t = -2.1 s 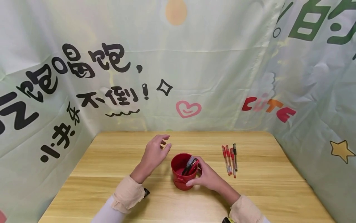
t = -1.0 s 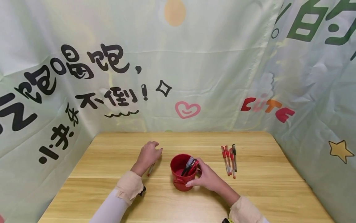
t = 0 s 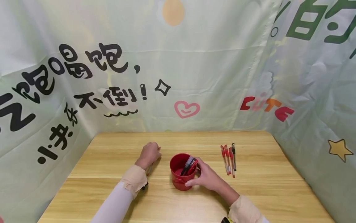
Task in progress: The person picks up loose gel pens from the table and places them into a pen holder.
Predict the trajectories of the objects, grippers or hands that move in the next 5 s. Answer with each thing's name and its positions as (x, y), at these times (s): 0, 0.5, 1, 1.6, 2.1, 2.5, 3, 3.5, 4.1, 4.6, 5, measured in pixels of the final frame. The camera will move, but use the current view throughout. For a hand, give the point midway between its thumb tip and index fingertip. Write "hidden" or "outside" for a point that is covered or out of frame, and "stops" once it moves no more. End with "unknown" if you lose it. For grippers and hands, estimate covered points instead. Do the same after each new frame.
red gel pen: (157, 154) (160, 152) (160, 152) (160, 151) (161, 147) (165, 142) (169, 138) (172, 136) (174, 136) (181, 143) (186, 149)
left hand: (160, 153) (162, 155) (162, 156) (161, 155) (164, 150) (169, 143) (173, 140) (176, 138) (180, 138) (187, 145) (191, 151)

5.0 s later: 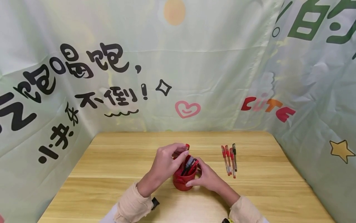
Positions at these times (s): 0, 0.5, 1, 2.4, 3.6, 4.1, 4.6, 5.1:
red gel pen: (186, 149) (192, 159) (195, 164) (195, 166) stops
left hand: (192, 152) (197, 162) (199, 168) (198, 169) (194, 162) (178, 158) (180, 168) (185, 172)

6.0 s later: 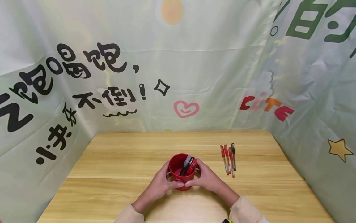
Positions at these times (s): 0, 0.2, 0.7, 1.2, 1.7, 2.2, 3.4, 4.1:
right hand: (189, 171) (188, 171) (199, 172) (225, 150) (238, 143) (238, 148) (243, 151) (239, 147)

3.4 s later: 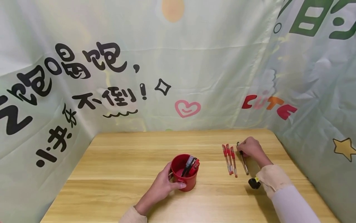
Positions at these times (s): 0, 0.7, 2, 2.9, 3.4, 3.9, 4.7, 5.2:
black gel pen: (243, 159) (246, 155) (224, 153) (210, 148) (202, 155) (199, 161) (196, 167) (196, 168)
right hand: (245, 151) (242, 147) (221, 141) (218, 138) (210, 146) (206, 152) (201, 161) (199, 163)

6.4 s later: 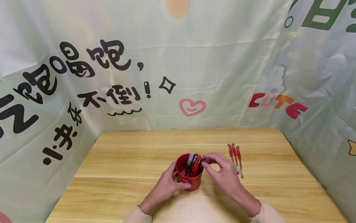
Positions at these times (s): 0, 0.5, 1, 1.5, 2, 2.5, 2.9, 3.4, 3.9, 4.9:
red gel pen: (240, 162) (240, 162) (240, 162) (240, 162) (240, 162) (242, 163) (243, 163) (247, 166) (246, 168) (240, 161)
right hand: (206, 161) (220, 150) (233, 141) (240, 139) (242, 141) (242, 145) (243, 150) (244, 152) (243, 151) (241, 138)

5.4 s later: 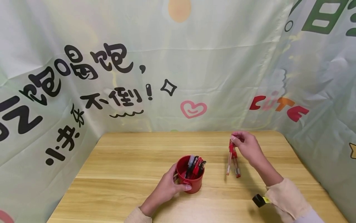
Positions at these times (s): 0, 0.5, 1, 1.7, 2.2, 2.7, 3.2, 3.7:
red gel pen: (230, 157) (225, 157) (219, 155) (212, 154) (207, 162) (203, 167) stops
right hand: (235, 136) (230, 136) (227, 135) (224, 139) (217, 149) (210, 158) (208, 161) (206, 164)

